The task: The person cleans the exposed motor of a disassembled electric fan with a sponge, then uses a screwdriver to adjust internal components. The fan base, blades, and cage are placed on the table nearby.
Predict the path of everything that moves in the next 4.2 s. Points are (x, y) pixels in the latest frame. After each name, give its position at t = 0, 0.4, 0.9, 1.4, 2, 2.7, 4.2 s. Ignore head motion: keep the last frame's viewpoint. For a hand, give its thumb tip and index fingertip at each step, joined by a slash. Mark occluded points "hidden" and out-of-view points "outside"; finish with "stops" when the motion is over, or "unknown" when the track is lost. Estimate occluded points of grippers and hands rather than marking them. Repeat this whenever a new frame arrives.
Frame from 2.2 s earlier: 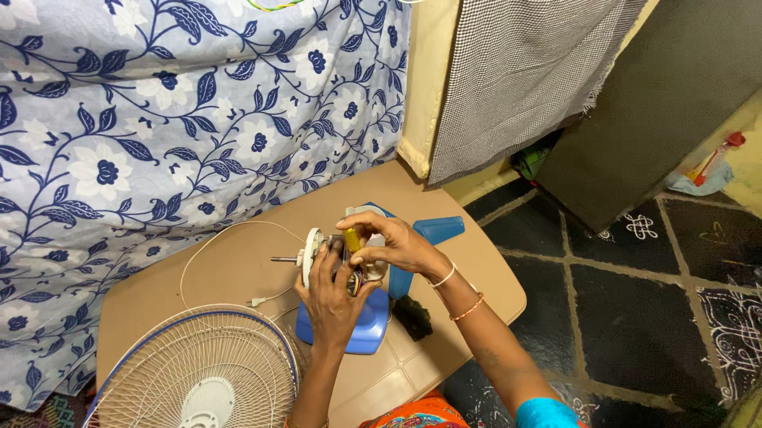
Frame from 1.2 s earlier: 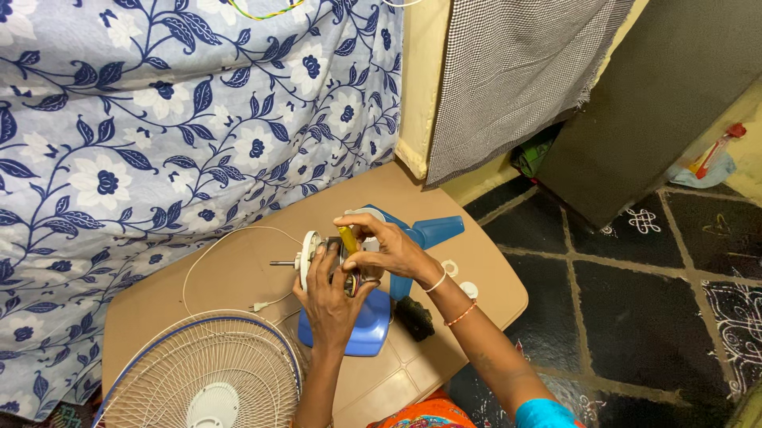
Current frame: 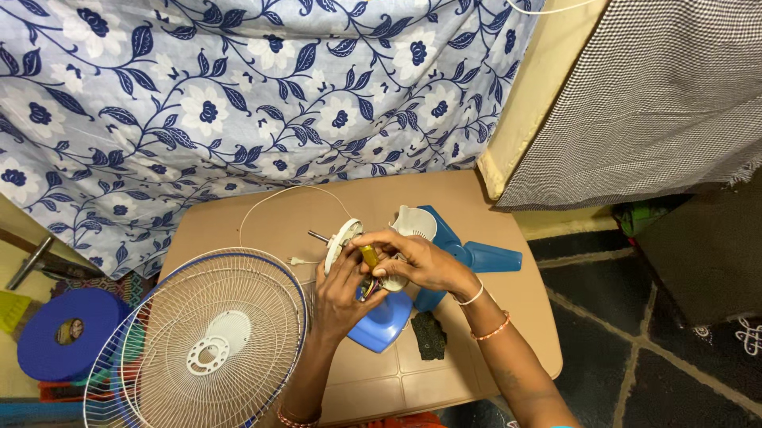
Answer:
yellow-handled screwdriver: (369, 257) (380, 255) (384, 249) (386, 246) (454, 278) (419, 285) (422, 292)
right hand: (377, 271)/(357, 240) (388, 270)/(371, 237) (380, 273)/(379, 229) (384, 265)/(382, 223) (426, 273)/(428, 252) (392, 289)/(401, 268) (398, 299)/(407, 270)

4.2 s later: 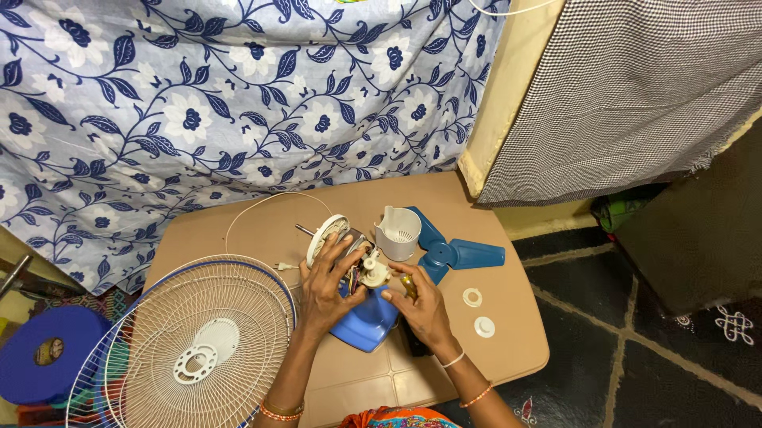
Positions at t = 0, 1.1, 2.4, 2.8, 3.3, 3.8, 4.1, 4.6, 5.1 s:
yellow-handled screwdriver: (408, 287) (387, 293) (405, 288) (399, 297) (403, 276) (407, 284) (425, 271) (404, 266) (399, 250)
right hand: (385, 294)/(393, 266) (377, 295)/(368, 257) (398, 287)/(397, 251) (401, 276)/(387, 284) (386, 274)/(383, 282) (390, 274)/(384, 277) (395, 273)/(407, 241) (379, 274)/(365, 248) (376, 262)/(366, 254)

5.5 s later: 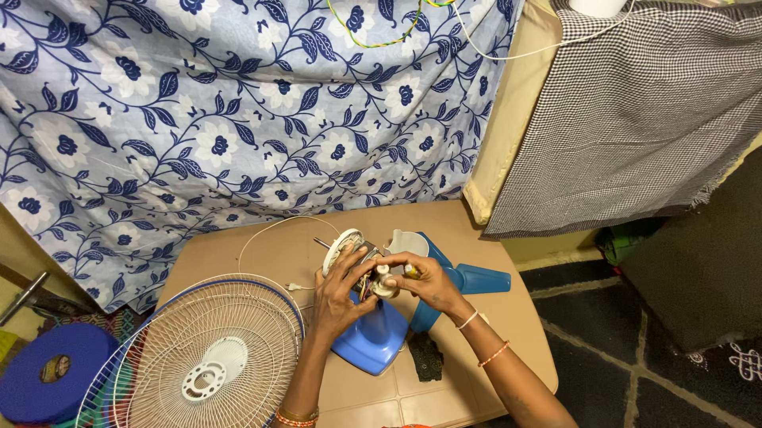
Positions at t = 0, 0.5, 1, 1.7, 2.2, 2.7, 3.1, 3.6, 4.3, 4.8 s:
yellow-handled screwdriver: (410, 270) (405, 286) (396, 268) (390, 266) (390, 264) (395, 257) (403, 265) (390, 269) (403, 275) (394, 271)

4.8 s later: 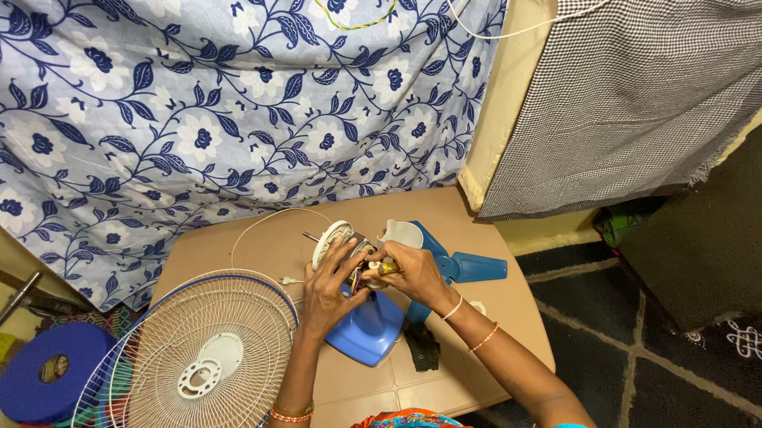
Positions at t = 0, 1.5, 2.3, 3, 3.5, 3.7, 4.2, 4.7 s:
yellow-handled screwdriver: (387, 267) (382, 268) (381, 271) (404, 281) (399, 289) (398, 289) (396, 291) (392, 295)
right hand: (369, 278)/(375, 259) (370, 271)/(379, 256) (387, 271)/(367, 264) (382, 292)/(384, 259) (381, 289)/(387, 269) (379, 291)/(386, 265) (386, 288)/(384, 269) (385, 297)/(373, 265)

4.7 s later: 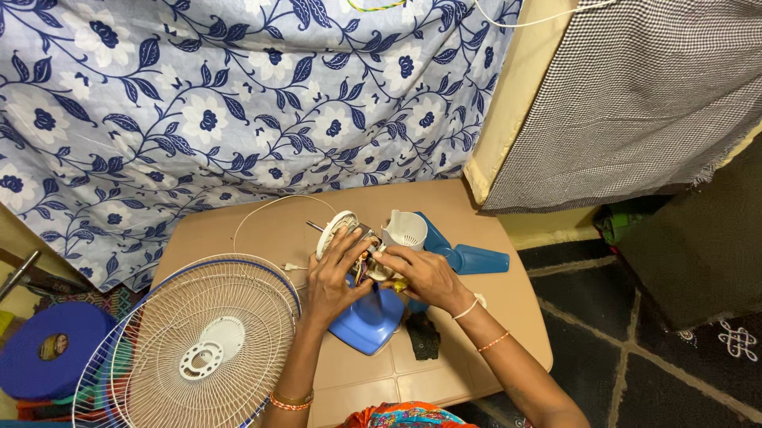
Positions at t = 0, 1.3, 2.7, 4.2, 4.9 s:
yellow-handled screwdriver: (396, 285) (405, 312) (406, 296) (400, 282) (399, 262)
right hand: (389, 287)/(379, 254) (400, 283)/(382, 287) (390, 279)/(385, 285) (393, 283)/(378, 248) (389, 264)/(370, 251)

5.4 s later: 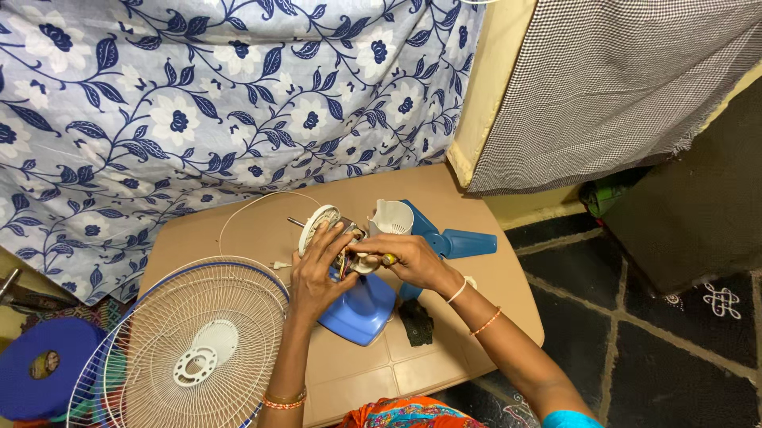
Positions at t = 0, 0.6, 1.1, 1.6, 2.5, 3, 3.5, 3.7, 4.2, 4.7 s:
yellow-handled screwdriver: (388, 259) (388, 253) (387, 259) (405, 271) (391, 278) (419, 304) (424, 261) (438, 256) (411, 242) (396, 234)
right hand: (379, 261)/(354, 246) (368, 260)/(352, 245) (373, 259)/(356, 247) (382, 273)/(382, 245) (370, 280)/(376, 257) (411, 309)/(410, 291) (438, 261)/(443, 252) (455, 254)/(458, 240) (422, 248)/(432, 237) (405, 239)/(410, 230)

